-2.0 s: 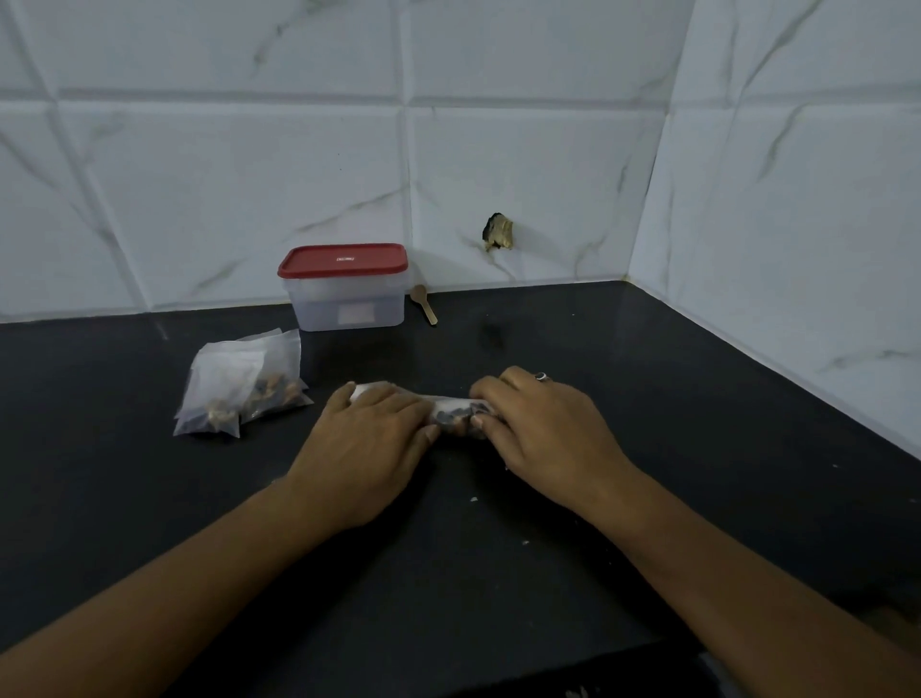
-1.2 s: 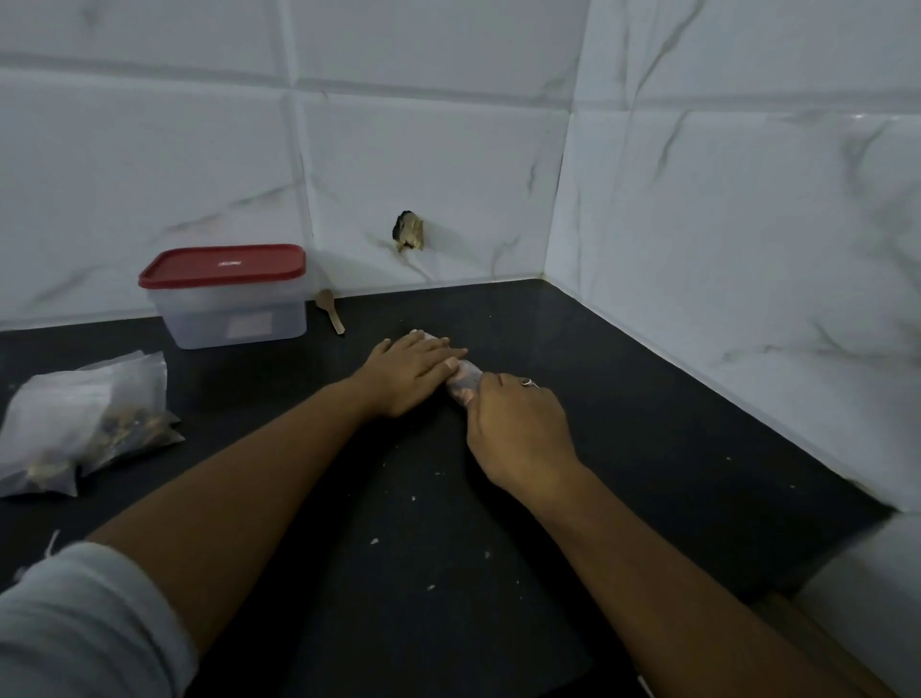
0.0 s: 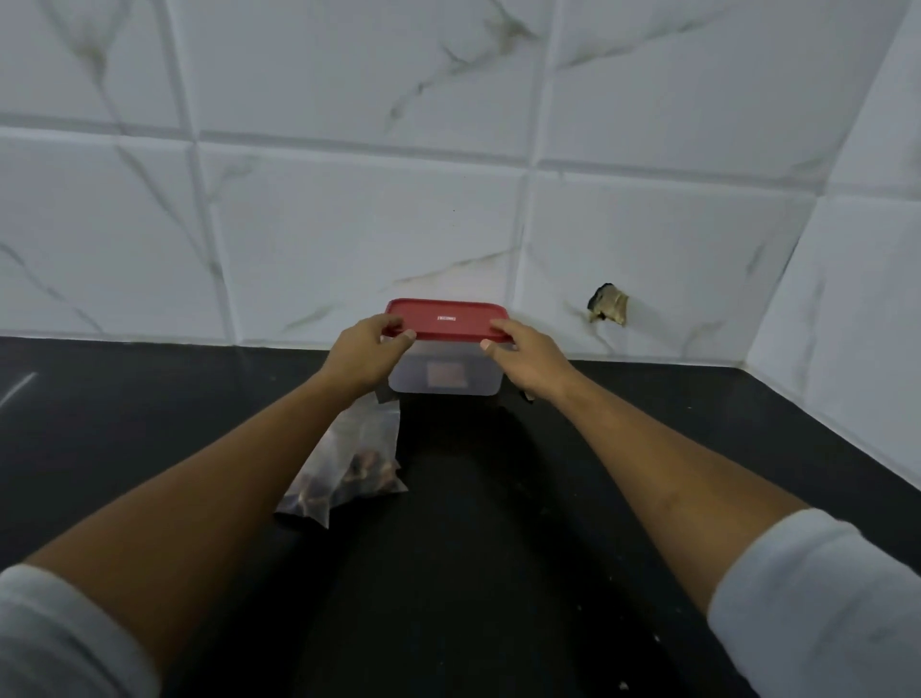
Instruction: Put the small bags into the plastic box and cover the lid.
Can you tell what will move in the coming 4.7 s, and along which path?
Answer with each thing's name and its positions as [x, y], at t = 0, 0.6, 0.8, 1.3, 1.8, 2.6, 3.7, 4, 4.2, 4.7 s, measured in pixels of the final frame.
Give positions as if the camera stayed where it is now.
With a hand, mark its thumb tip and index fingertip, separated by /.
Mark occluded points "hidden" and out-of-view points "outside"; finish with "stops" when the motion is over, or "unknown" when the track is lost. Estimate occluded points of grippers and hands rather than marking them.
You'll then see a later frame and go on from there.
large rolled plastic bag of nuts: hidden hidden hidden [805, 610] [805, 610] [805, 610] [805, 610] [805, 610] [805, 610] [735, 514]
clear plastic box: [446, 364] [530, 497] [532, 533] [533, 518] [528, 505] stops
red plastic lid: [446, 318] [535, 435] [540, 469] [541, 454] [529, 442] [448, 355] [208, 570] [139, 514] stops
left hand: [413, 331]/[398, 316] [477, 495]/[462, 429] [493, 583]/[446, 455] [526, 586]/[453, 403] [515, 561]/[432, 392] [428, 419]/[392, 259] [190, 494]/[184, 445] [543, 387]/[551, 356] [677, 415]/[695, 399] [615, 464]/[663, 449]
right hand: [485, 340]/[493, 317] [624, 487]/[619, 426] [645, 551]/[636, 467] [682, 545]/[634, 470] [660, 448]/[656, 462] [522, 346]/[506, 345] [378, 425]/[383, 384] [637, 387]/[638, 363] [739, 450]/[749, 447] [704, 516]/[719, 494]

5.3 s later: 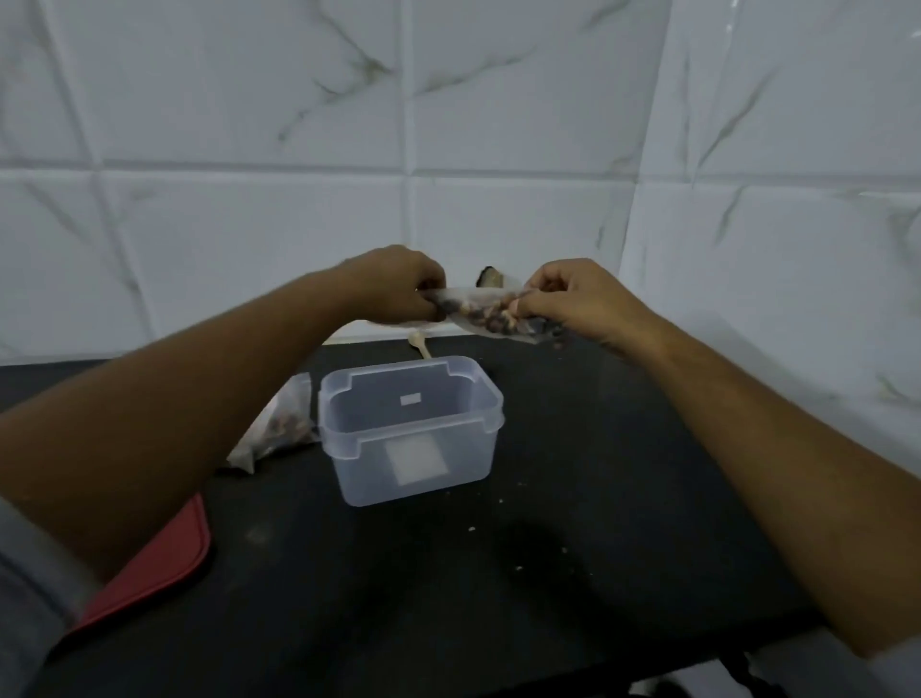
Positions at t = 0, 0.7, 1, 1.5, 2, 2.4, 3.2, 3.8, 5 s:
large rolled plastic bag of nuts: [486, 312] [400, 386] [400, 409] [411, 456] [414, 460] [412, 452] stops
small clear bag of nuts: [241, 422] [241, 422] [241, 422] [241, 422] [241, 422] [241, 422] [220, 380] [400, 387] hidden
small clear bag of nuts: hidden hidden hidden hidden hidden hidden [278, 423] [281, 419] [407, 412]
left hand: [442, 310]/[432, 304] [374, 390]/[379, 365] [379, 403]/[372, 397] [377, 415]/[392, 422] [379, 436]/[381, 431] [288, 357]/[300, 357] [228, 360]/[223, 353] [269, 404]/[261, 390] [244, 396]/[237, 380]
right hand: [516, 308]/[524, 308] [427, 361]/[442, 356] [410, 400]/[426, 382] [425, 397]/[419, 398] [427, 425]/[424, 424] [392, 333]/[379, 330] [255, 393]/[259, 385] [417, 404]/[401, 405] [439, 417]/[431, 413]

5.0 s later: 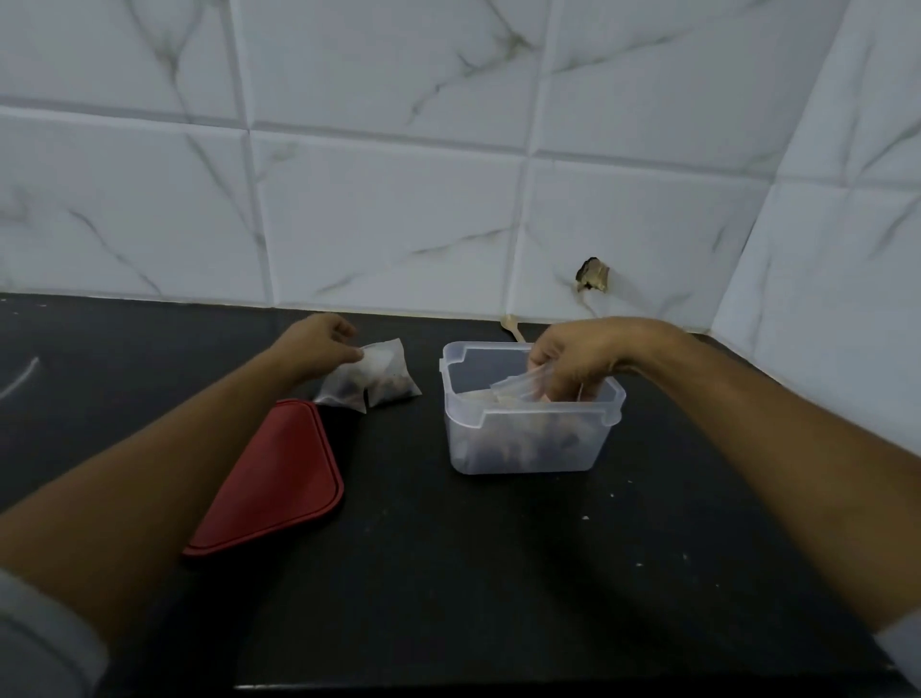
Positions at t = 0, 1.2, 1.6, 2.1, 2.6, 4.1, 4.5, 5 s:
small clear bag of nuts: [343, 384] [497, 319] [489, 398] hidden hidden hidden hidden hidden
small clear bag of nuts: [389, 373] [389, 373] [390, 373] [446, 287] [532, 362] hidden hidden hidden
small clear bag of nuts: hidden [358, 373] [358, 373] [358, 373] [358, 373] [496, 361] [520, 388] hidden
left hand: [360, 356]/[353, 340] [393, 315]/[385, 312] [370, 365]/[359, 372] [435, 260]/[423, 253] [378, 332]/[361, 331] [472, 305]/[465, 290] [509, 376]/[503, 364] [498, 401]/[501, 402]
right hand: [552, 402]/[544, 397] [511, 322]/[511, 316] [498, 405]/[514, 398] [463, 291]/[482, 267] [559, 372]/[548, 362] [514, 374]/[519, 364] [530, 364]/[532, 355] [538, 403]/[512, 394]

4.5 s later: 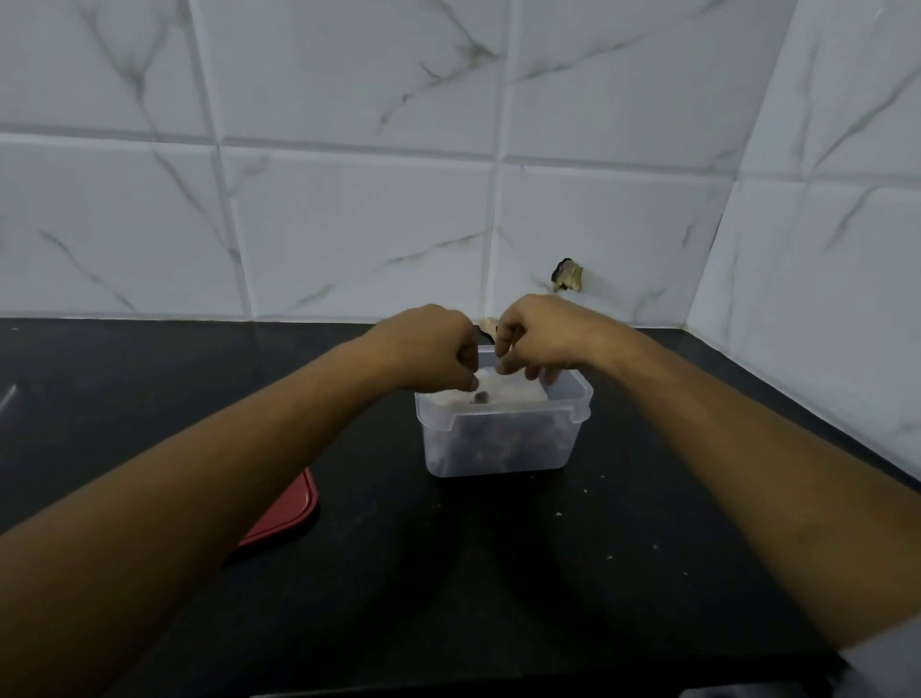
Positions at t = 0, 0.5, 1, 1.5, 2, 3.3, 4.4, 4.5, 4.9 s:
red plastic lid: [285, 507] [285, 507] [285, 507] [193, 508] [209, 407] [520, 380] [514, 377] stops
left hand: [479, 379]/[473, 367] [471, 404]/[475, 405] [381, 340]/[390, 335] [203, 458]/[178, 435] [188, 336]/[208, 340] [447, 376]/[434, 339] [431, 338]/[436, 326] [460, 344]/[463, 331] [461, 364]/[457, 333]
right hand: [500, 366]/[502, 357] [511, 404]/[486, 397] [454, 331]/[441, 324] [303, 451]/[314, 455] [324, 360]/[316, 361] [549, 336]/[549, 319] [543, 342]/[535, 353] [541, 334]/[538, 348] [534, 290]/[528, 266]

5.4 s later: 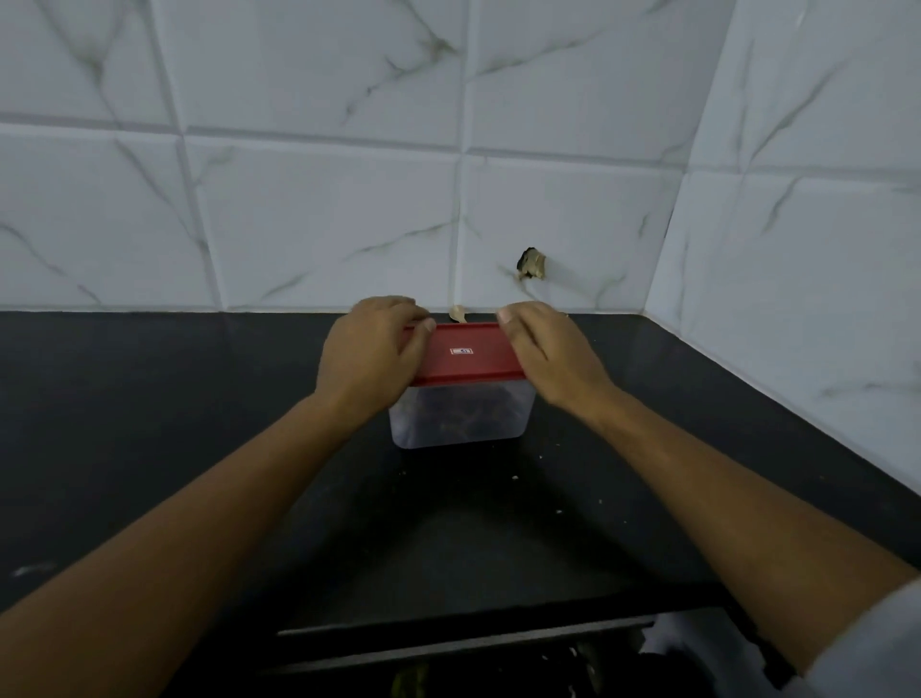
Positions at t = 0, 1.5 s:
clear plastic box: [460, 404] [399, 305]
red plastic lid: [462, 351] [394, 274]
left hand: [427, 323]/[423, 321] [390, 315]/[365, 271]
right hand: [506, 311]/[493, 338] [428, 308]/[424, 274]

